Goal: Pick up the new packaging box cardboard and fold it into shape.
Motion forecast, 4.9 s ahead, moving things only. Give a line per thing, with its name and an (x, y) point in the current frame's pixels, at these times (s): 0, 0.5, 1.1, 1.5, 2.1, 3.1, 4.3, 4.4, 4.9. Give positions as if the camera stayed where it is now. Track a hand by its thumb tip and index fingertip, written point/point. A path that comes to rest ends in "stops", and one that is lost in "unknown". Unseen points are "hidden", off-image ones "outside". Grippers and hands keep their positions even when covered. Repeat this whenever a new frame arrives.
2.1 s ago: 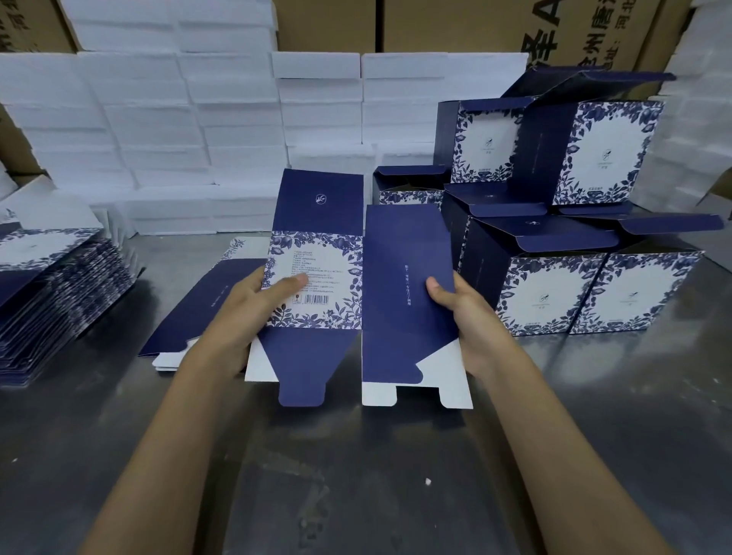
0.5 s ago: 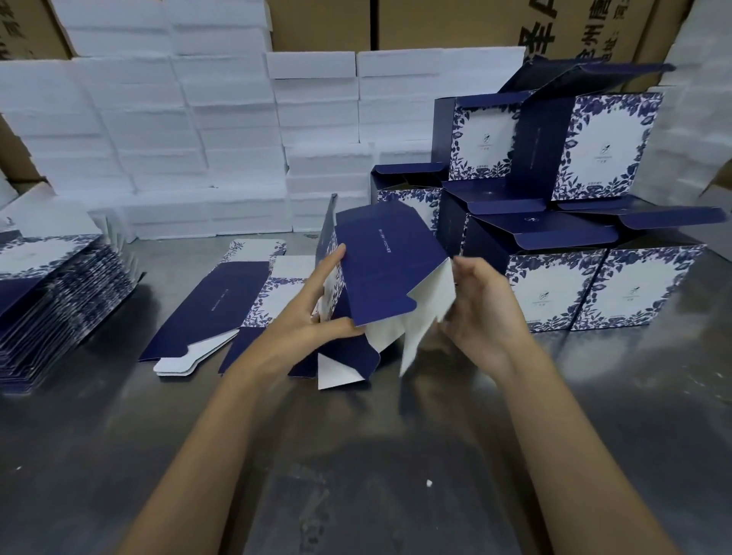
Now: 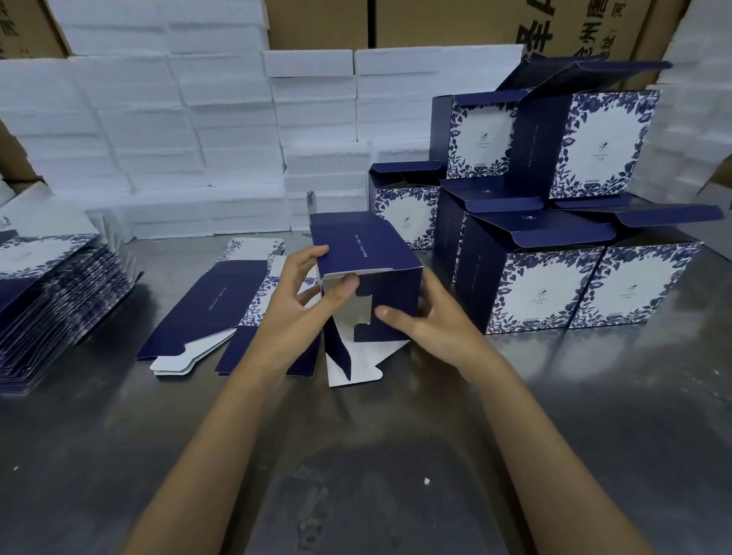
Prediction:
navy and white floral packaging box: (366, 275) (362, 283) (364, 283) (365, 282) (351, 279) (360, 280) (331, 256) (341, 258) (348, 276)
left hand: (352, 278)/(333, 240) (344, 289)/(329, 250) (353, 291)/(330, 248) (356, 296)/(331, 250) (342, 292)/(320, 246) (357, 287)/(360, 276) (293, 299)/(295, 281) (310, 303)/(313, 297) (284, 276)/(288, 309)
right hand: (376, 309)/(395, 254) (392, 348)/(425, 351) (394, 326)/(426, 340) (396, 309)/(435, 323) (396, 272)/(409, 275) (366, 286)/(368, 271) (381, 271)/(376, 251) (385, 267)/(381, 239) (369, 290)/(361, 258)

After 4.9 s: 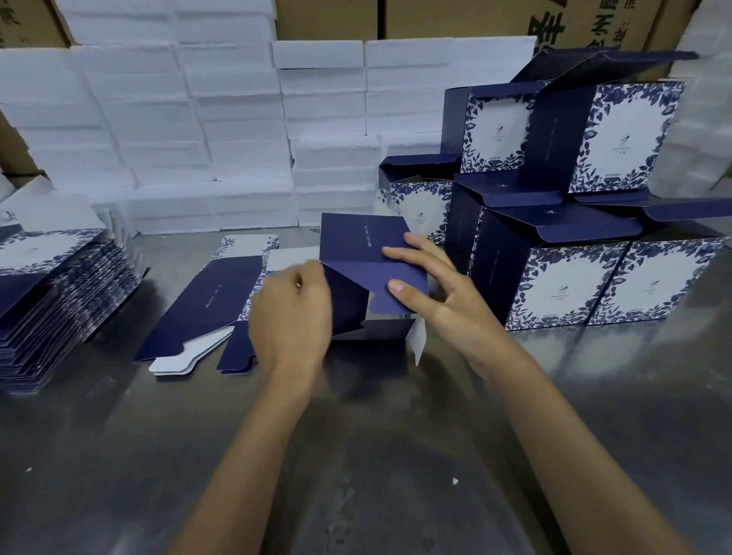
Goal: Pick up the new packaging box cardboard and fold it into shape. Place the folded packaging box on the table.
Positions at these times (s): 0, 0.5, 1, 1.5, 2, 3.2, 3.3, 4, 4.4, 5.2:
navy and white floral packaging box: (369, 271) (370, 279) (369, 279) (380, 282) (376, 281) (375, 277) (375, 276) (383, 276) (375, 256) (398, 294)
left hand: (305, 271)/(309, 305) (370, 285)/(371, 265) (364, 283)/(367, 265) (377, 282)/(380, 269) (364, 282)/(369, 259) (375, 308)/(350, 242) (367, 314)/(349, 243) (351, 257)/(345, 229) (357, 267)/(287, 223) (357, 259)/(347, 281)
right hand: (390, 286)/(381, 253) (398, 285)/(390, 257) (396, 287)/(389, 263) (389, 282)/(389, 268) (398, 282)/(393, 256) (392, 310)/(408, 262) (393, 300)/(411, 263) (408, 260)/(407, 258) (433, 284)/(415, 260) (417, 262)/(423, 245)

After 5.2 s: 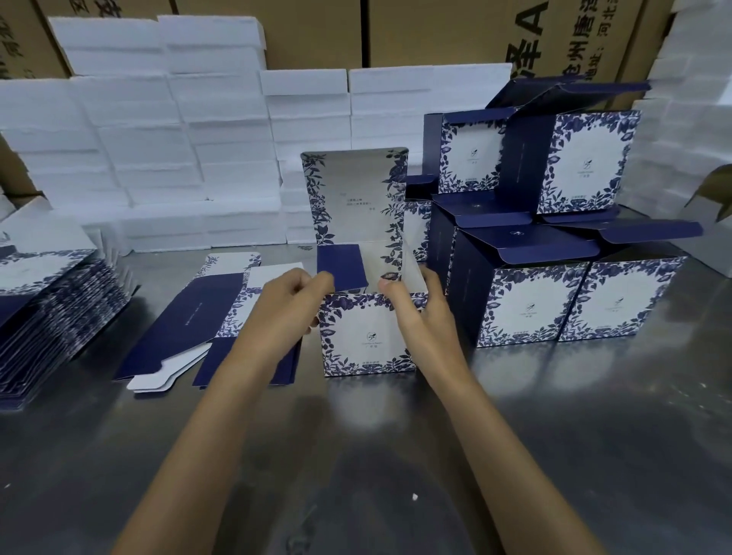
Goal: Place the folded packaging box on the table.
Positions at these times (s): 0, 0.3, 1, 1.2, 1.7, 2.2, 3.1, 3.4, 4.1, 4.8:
navy and white floral packaging box: (368, 314) (370, 316) (370, 318) (371, 315) (369, 316) (365, 331) (368, 333) (369, 333) (375, 343) (371, 344)
left hand: (329, 280)/(321, 301) (319, 273)/(306, 296) (316, 261)/(315, 273) (325, 252)/(319, 270) (337, 272)/(327, 262) (327, 291)/(323, 272) (327, 300)/(321, 285) (326, 285)/(317, 276) (317, 283)/(312, 264) (339, 261)/(351, 269)
right hand: (383, 284)/(392, 266) (382, 282)/(391, 267) (386, 288)/(391, 267) (391, 288)/(394, 269) (417, 249)/(406, 276) (403, 283)/(422, 301) (394, 258)/(425, 276) (393, 259)/(416, 275) (413, 262)/(400, 261) (350, 260)/(358, 272)

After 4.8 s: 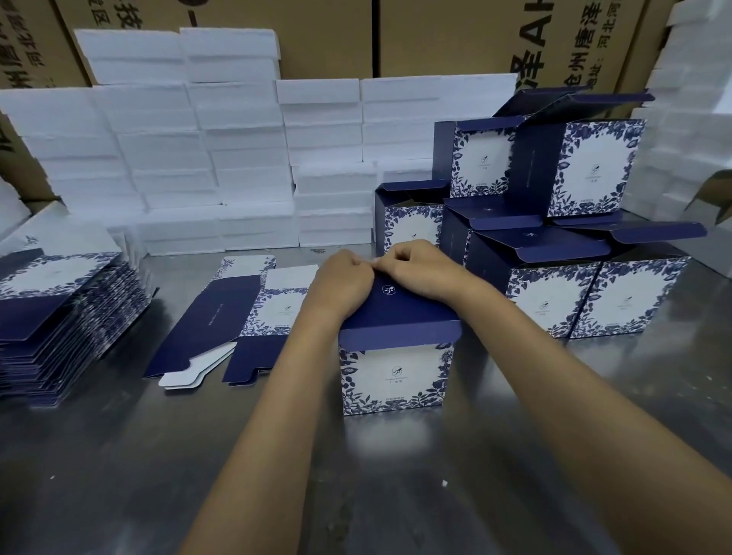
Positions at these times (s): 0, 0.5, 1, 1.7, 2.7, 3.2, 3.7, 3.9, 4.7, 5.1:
navy and white floral packaging box: (393, 341) (394, 343) (395, 344) (386, 320) (386, 317) (390, 181) (413, 164) (412, 167) (415, 159) (415, 159)
left hand: (363, 262)/(374, 269) (345, 260)/(350, 262) (331, 269)/(340, 278) (395, 289)/(385, 281) (360, 308)/(364, 285) (369, 210)/(356, 145) (398, 182)/(364, 145) (398, 188)/(381, 174) (276, 304)/(260, 292) (219, 328)/(176, 330)
right hand: (373, 260)/(380, 272) (379, 257)/(386, 269) (396, 251)/(407, 266) (380, 312)/(379, 289) (406, 304)/(388, 283) (422, 193)/(407, 137) (443, 157)/(434, 104) (441, 174)/(436, 125) (352, 324)/(350, 314) (318, 342)/(318, 326)

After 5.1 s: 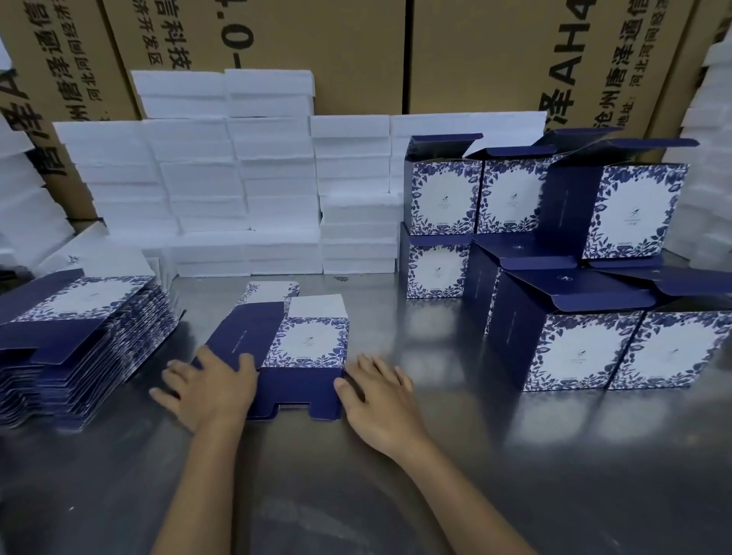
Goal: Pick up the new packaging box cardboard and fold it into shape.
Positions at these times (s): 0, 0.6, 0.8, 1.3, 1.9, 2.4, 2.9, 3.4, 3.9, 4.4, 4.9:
navy and white floral packaging box: (270, 343) (293, 300) (346, 289) (366, 299) (388, 327) (388, 339) (390, 346) (396, 383) (393, 345) (415, 322) (408, 328)
left hand: (242, 357)/(201, 356) (249, 311)/(214, 303) (269, 307)/(244, 275) (311, 294)/(348, 299) (374, 338)/(312, 304) (324, 317)/(334, 328) (319, 319)/(330, 328) (329, 319)/(332, 346) (319, 318)/(334, 344) (359, 335)/(369, 327) (409, 346)/(393, 304)
right hand: (340, 378)/(340, 360) (366, 342)/(369, 344) (414, 343)/(411, 317) (442, 352)/(421, 314) (461, 319)/(434, 325) (452, 338)/(435, 344) (464, 338)/(440, 340) (463, 332)/(440, 342) (463, 333)/(443, 341) (478, 329)/(465, 335) (437, 366)/(442, 312)

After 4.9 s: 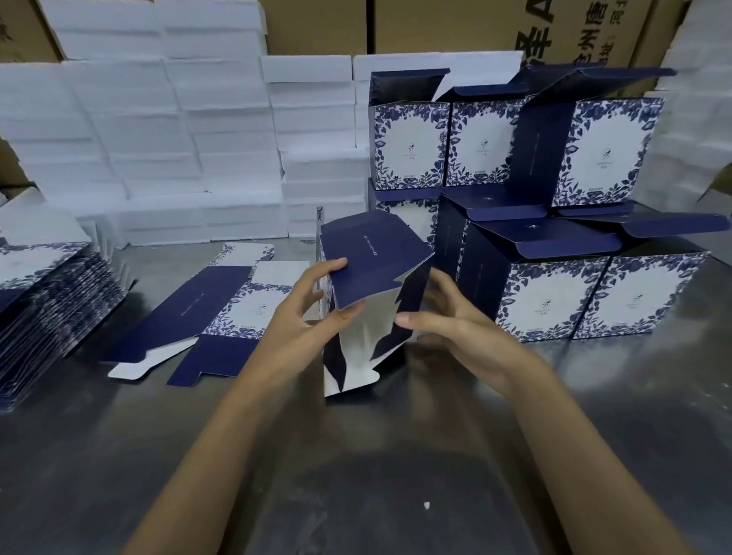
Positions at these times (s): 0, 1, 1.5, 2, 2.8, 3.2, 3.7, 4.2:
navy and white floral packaging box: (369, 286) (354, 290) (357, 293) (362, 292) (367, 294) (368, 292) (367, 293) (350, 259)
left hand: (363, 301)/(349, 258) (355, 312)/(326, 270) (356, 312)/(328, 271) (359, 316)/(336, 269) (359, 298)/(360, 277) (358, 297)/(359, 278) (353, 298)/(356, 276) (295, 266)/(295, 243)
right hand: (396, 322)/(404, 268) (386, 347)/(417, 356) (391, 316)/(431, 332) (416, 290)/(433, 308) (369, 301)/(368, 277) (369, 300)/(370, 283) (384, 297)/(377, 280) (396, 297)/(375, 292)

